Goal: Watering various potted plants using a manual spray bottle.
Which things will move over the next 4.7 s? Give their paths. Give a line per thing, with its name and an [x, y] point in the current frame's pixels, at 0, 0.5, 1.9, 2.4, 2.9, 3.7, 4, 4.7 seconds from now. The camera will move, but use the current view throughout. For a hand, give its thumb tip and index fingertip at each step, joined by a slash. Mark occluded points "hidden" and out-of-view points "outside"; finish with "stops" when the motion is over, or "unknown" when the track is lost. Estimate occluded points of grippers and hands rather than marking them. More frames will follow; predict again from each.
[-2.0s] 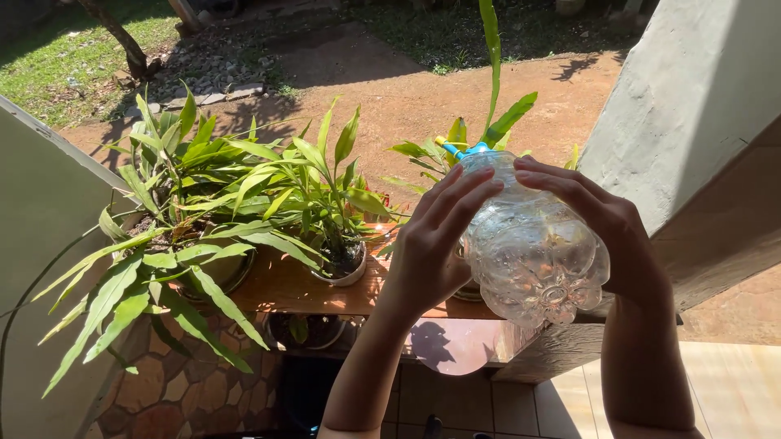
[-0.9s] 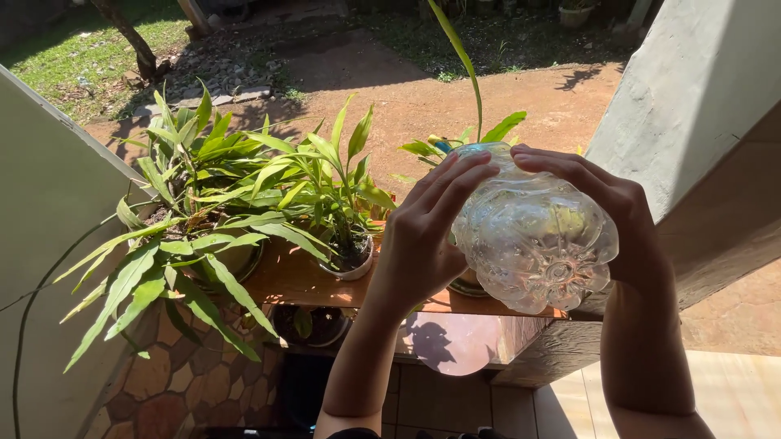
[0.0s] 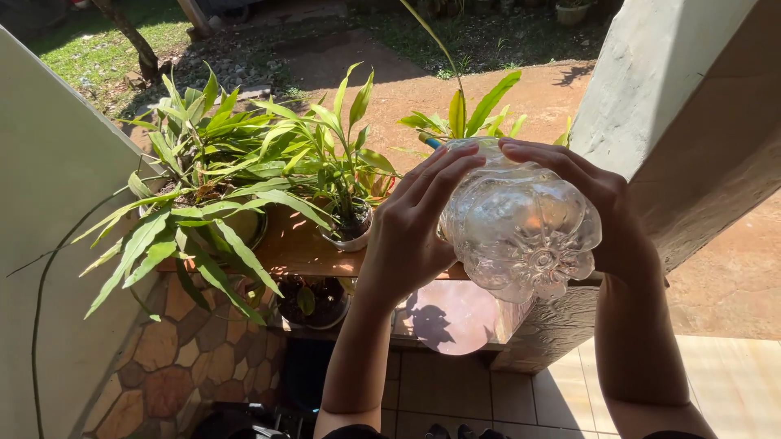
clear plastic bottle with blue sprinkler nozzle: [516, 219] [521, 236] [494, 192] [521, 159] [552, 162] [509, 172] [495, 182] [545, 203]
left hand: [482, 214]/[481, 163] [474, 230]/[483, 179] [426, 206]/[467, 146] [449, 167]/[493, 106] [524, 164]/[527, 108] [448, 177]/[478, 118] [472, 183]/[466, 133] [528, 217]/[518, 158]
right hand: [516, 221]/[512, 156] [519, 240]/[518, 173] [496, 213]/[495, 134] [517, 173]/[527, 99] [550, 169]/[561, 104] [509, 177]/[511, 111] [495, 200]/[496, 123] [547, 215]/[547, 149]

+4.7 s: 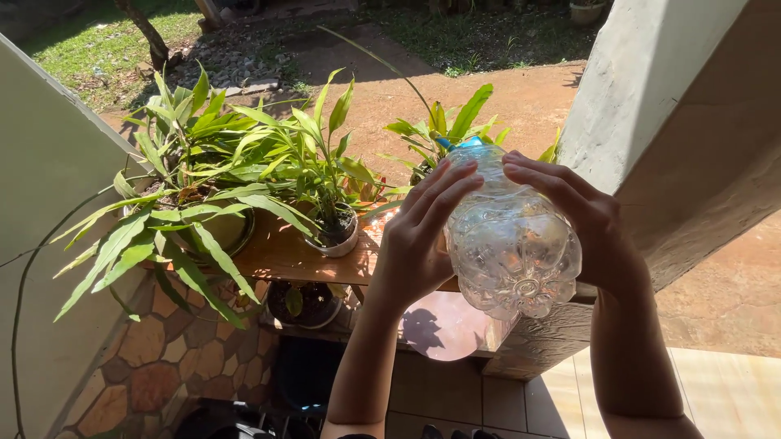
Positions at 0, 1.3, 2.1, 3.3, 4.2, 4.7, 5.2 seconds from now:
clear plastic bottle with blue sprinkler nozzle: [506, 229] [268, 200] [249, 196] [104, 217] [87, 196] [77, 211] [72, 236]
left hand: [492, 241]/[478, 182] [269, 209]/[243, 164] [217, 208]/[227, 163] [99, 223]/[67, 191] [88, 206]/[36, 168] [81, 221]/[24, 185] [83, 246]/[20, 210]
right hand: [507, 242]/[508, 173] [282, 198]/[268, 156] [257, 203]/[253, 157] [116, 217]/[94, 177] [98, 197]/[64, 160] [87, 213]/[52, 175] [78, 236]/[48, 198]

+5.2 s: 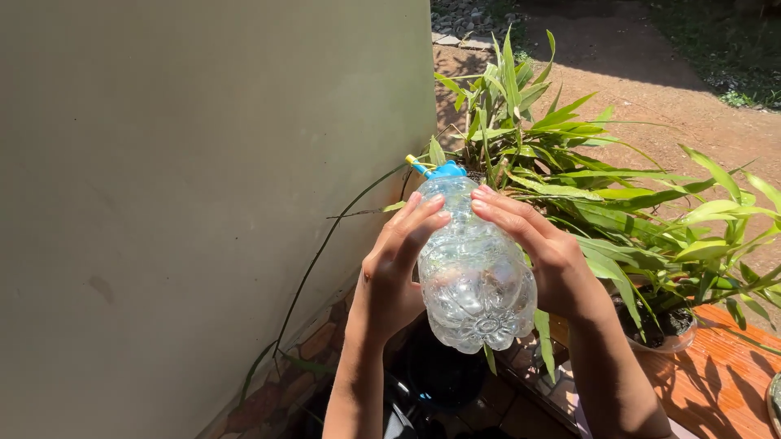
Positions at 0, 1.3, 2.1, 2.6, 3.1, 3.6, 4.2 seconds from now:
clear plastic bottle with blue sprinkler nozzle: [472, 260] [510, 327] [492, 365] [464, 378] [444, 390] [413, 387] [393, 346]
left hand: [457, 263]/[450, 217] [451, 318]/[506, 297] [555, 388]/[448, 276] [523, 385]/[437, 293] [501, 392]/[418, 307] [451, 397]/[389, 305] [419, 350]/[390, 259]
right hand: [472, 259]/[471, 208] [519, 273]/[499, 235] [519, 330]/[496, 303] [511, 332]/[491, 313] [487, 337]/[460, 327] [446, 346]/[431, 329] [433, 313]/[435, 293]

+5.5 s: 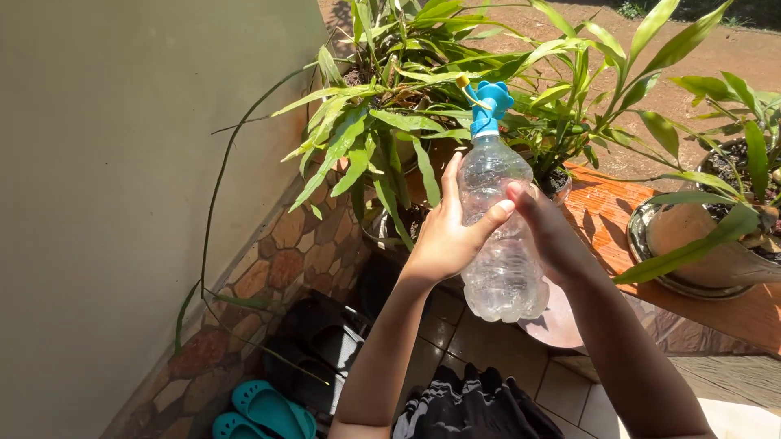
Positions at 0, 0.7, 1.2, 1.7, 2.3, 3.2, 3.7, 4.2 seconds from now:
clear plastic bottle with blue sprinkler nozzle: [499, 219] [497, 277] [457, 321] [429, 314] [440, 287] [442, 286] [429, 286] [415, 282]
left hand: [512, 203]/[460, 154] [499, 266]/[459, 234] [447, 305]/[435, 295] [402, 292]/[406, 292] [424, 293]/[431, 273] [433, 285]/[430, 269] [421, 266]/[416, 278] [405, 260]/[405, 273]
right hand: [513, 188]/[499, 188] [491, 266]/[502, 233] [452, 298]/[461, 297] [435, 277]/[439, 290] [421, 260]/[453, 266] [426, 255]/[454, 271] [420, 258]/[447, 271] [406, 256]/[429, 268]

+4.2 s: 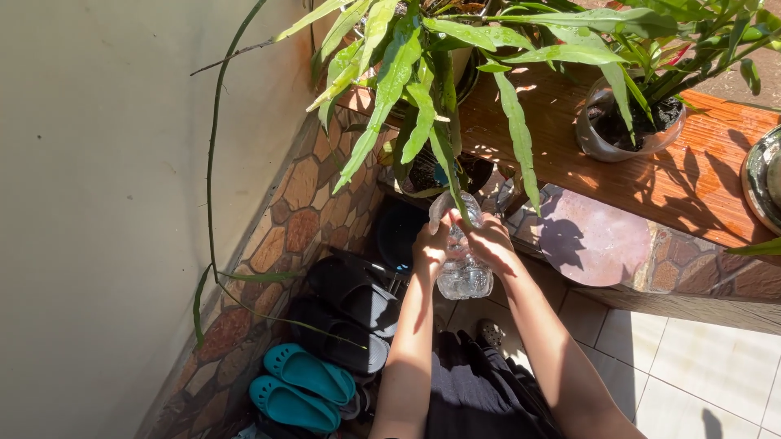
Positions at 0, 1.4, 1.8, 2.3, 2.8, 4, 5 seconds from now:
clear plastic bottle with blue sprinkler nozzle: [461, 243] [484, 241] [472, 253] [471, 251] [500, 263] outside outside
left hand: [449, 218]/[445, 230] [482, 215]/[466, 228] [466, 221]/[452, 242] [466, 217]/[453, 239] [495, 273]/[490, 233] outside outside
right hand: [453, 216]/[475, 225] [479, 215]/[502, 232] [465, 223]/[486, 241] [466, 215]/[489, 230] [504, 236]/[520, 250] outside outside

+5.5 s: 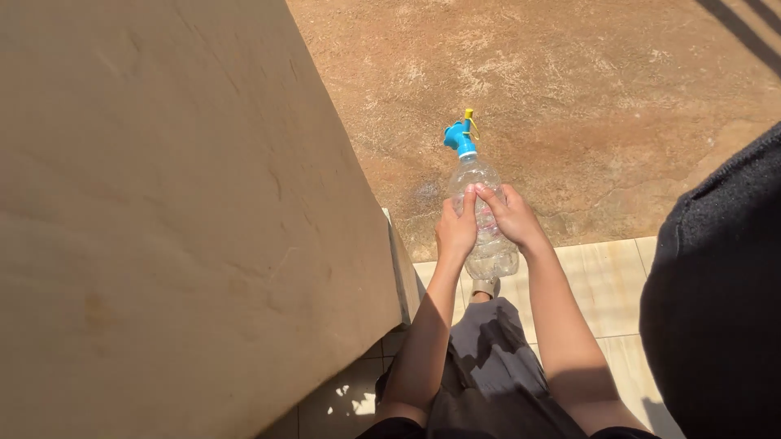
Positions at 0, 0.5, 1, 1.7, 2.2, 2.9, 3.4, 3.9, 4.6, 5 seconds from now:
clear plastic bottle with blue sprinkler nozzle: [482, 212] [440, 103] [369, 81] [261, 114] [175, 109] [152, 106] [229, 112] [171, 94] [144, 96] [121, 98]
left hand: [473, 186]/[462, 200] [422, 80]/[421, 109] [347, 59]/[355, 89] [230, 104]/[258, 133] [146, 111]/[181, 141] [126, 100]/[161, 140] [200, 111]/[239, 135] [148, 90]/[183, 130] [113, 91]/[157, 122] [87, 87]/[125, 113]
right hand: [473, 186]/[483, 199] [427, 81]/[442, 97] [355, 64]/[372, 75] [232, 113]/[257, 118] [141, 106]/[162, 112] [120, 103]/[141, 117] [204, 119]/[226, 123] [140, 85]/[161, 103] [118, 99]/[138, 110] [100, 104]/[121, 112]

